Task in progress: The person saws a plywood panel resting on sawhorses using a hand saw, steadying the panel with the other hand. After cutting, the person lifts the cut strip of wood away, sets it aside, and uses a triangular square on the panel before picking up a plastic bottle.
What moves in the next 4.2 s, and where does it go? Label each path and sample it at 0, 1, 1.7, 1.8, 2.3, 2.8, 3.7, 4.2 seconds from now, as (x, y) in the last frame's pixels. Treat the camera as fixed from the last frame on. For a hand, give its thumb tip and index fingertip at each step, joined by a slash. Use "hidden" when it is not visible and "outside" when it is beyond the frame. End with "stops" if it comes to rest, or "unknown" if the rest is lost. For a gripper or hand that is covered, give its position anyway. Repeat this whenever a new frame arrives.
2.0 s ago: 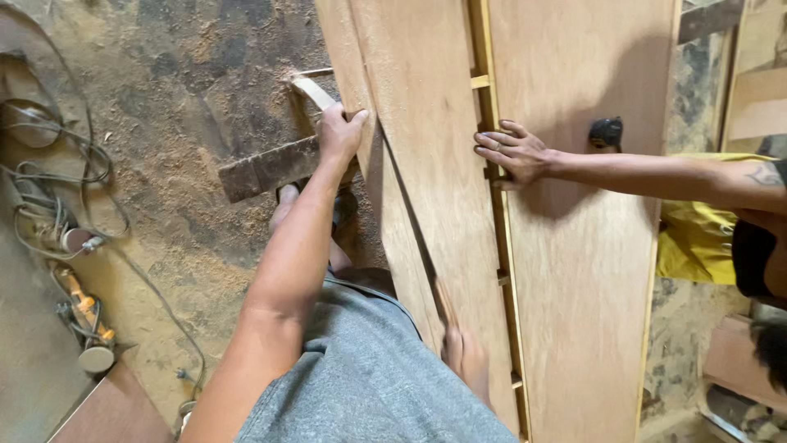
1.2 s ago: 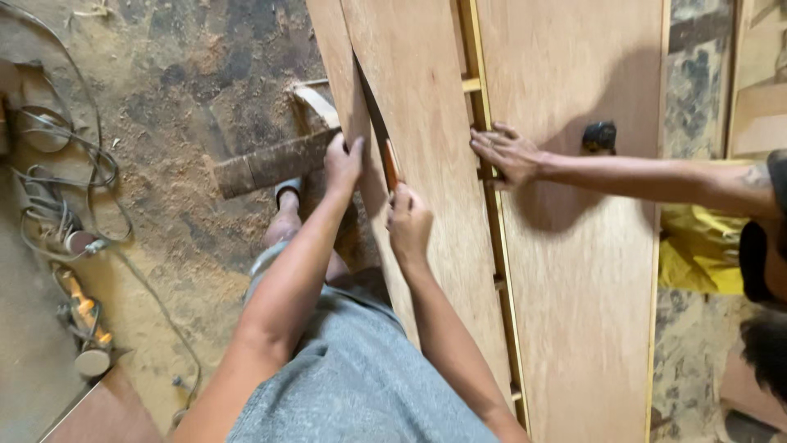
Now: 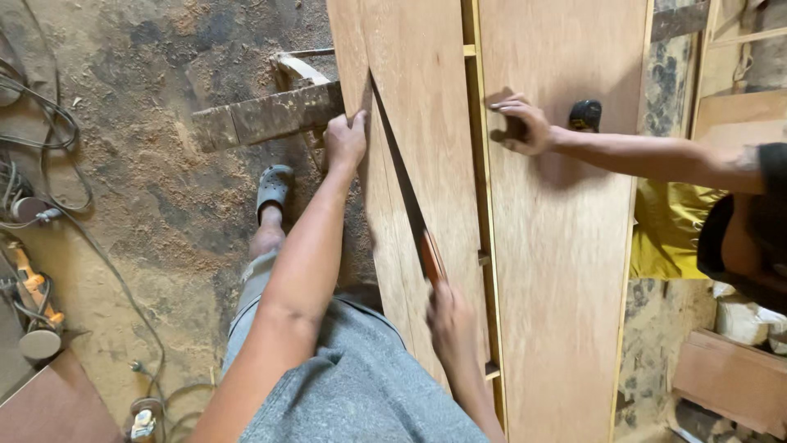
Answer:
hand saw with wooden handle: (412, 207) (425, 282) (435, 321) (433, 313) (431, 277) (430, 290) (436, 314) (440, 324)
left hand: (364, 108)/(358, 119) (371, 174)/(365, 185) (383, 197)/(376, 203) (381, 191)/(376, 195) (379, 186)/(368, 184) (388, 211)/(380, 210) (387, 215)/(381, 216) (383, 210)/(378, 212)
right hand: (443, 274)/(427, 292) (464, 376)/(449, 386) (471, 422)/(455, 416) (465, 407)/(449, 406) (465, 348)/(452, 356) (464, 371)/(449, 377) (466, 402)/(453, 395) (479, 417)/(463, 420)

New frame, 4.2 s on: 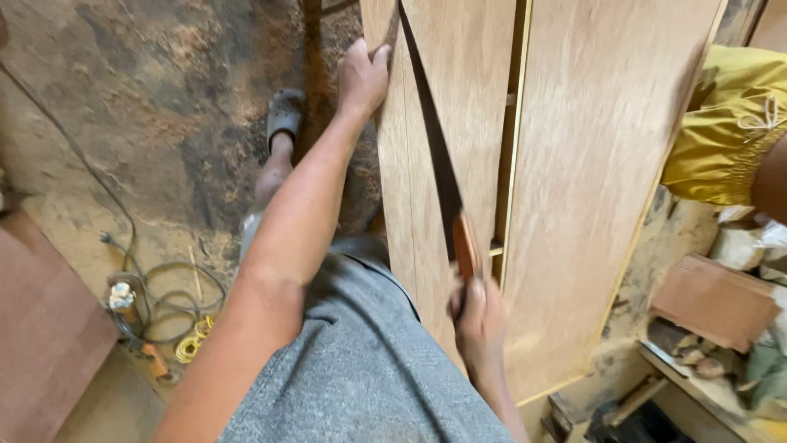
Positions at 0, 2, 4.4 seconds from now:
hand saw with wooden handle: (443, 172) (424, 124) (427, 193)
right hand: (480, 277)/(460, 282) (453, 209)/(435, 216) (455, 284)/(439, 287)

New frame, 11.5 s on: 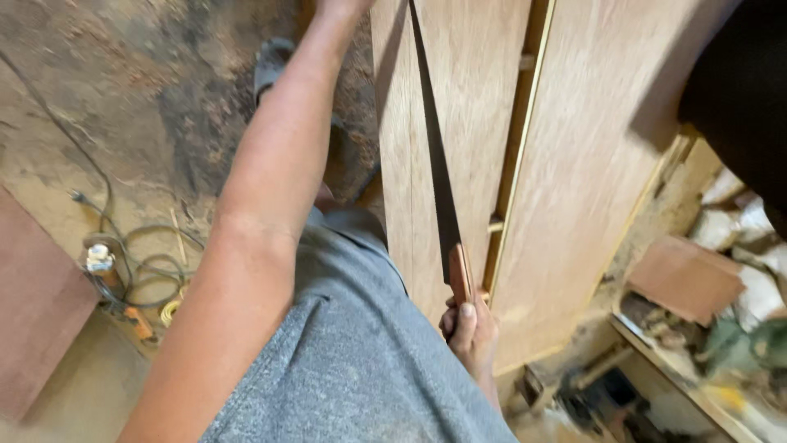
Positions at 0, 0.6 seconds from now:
hand saw with wooden handle: (440, 178) (432, 120)
right hand: (465, 291)/(451, 293) (446, 207)/(421, 217)

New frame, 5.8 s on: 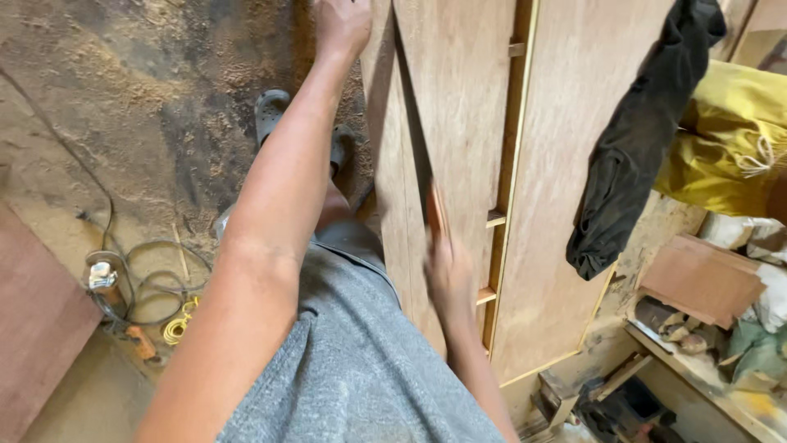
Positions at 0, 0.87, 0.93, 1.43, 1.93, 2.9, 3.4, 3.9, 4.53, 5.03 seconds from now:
hand saw with wooden handle: (421, 154) (419, 96) (418, 96) (431, 201) (432, 185) (423, 138) (417, 127) (420, 116) (417, 73) (417, 86)
right hand: (445, 240)/(430, 246) (439, 178)/(421, 196) (439, 174)/(421, 193) (457, 288)/(439, 291) (456, 282)/(446, 281) (440, 242)/(438, 233) (435, 210)/(420, 225) (442, 207)/(422, 205) (442, 164)/(426, 185) (433, 183)/(429, 192)

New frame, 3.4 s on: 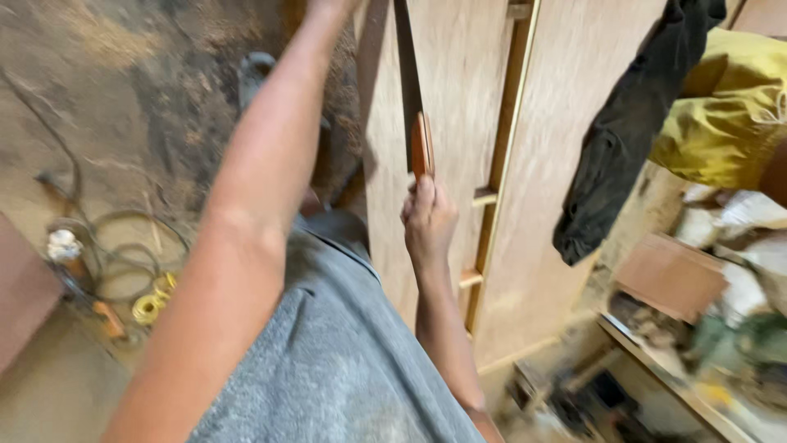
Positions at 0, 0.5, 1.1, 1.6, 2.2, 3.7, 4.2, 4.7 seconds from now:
hand saw with wooden handle: (412, 89) (416, 74) (416, 28) (414, 43) (428, 167) (430, 173) (424, 164) (407, 49)
right hand: (427, 179)/(410, 195) (435, 174)/(414, 173) (437, 130)/(419, 153) (426, 150)/(421, 161) (453, 268)/(435, 272) (459, 283)/(439, 275) (451, 278)/(429, 274) (425, 116)/(409, 139)

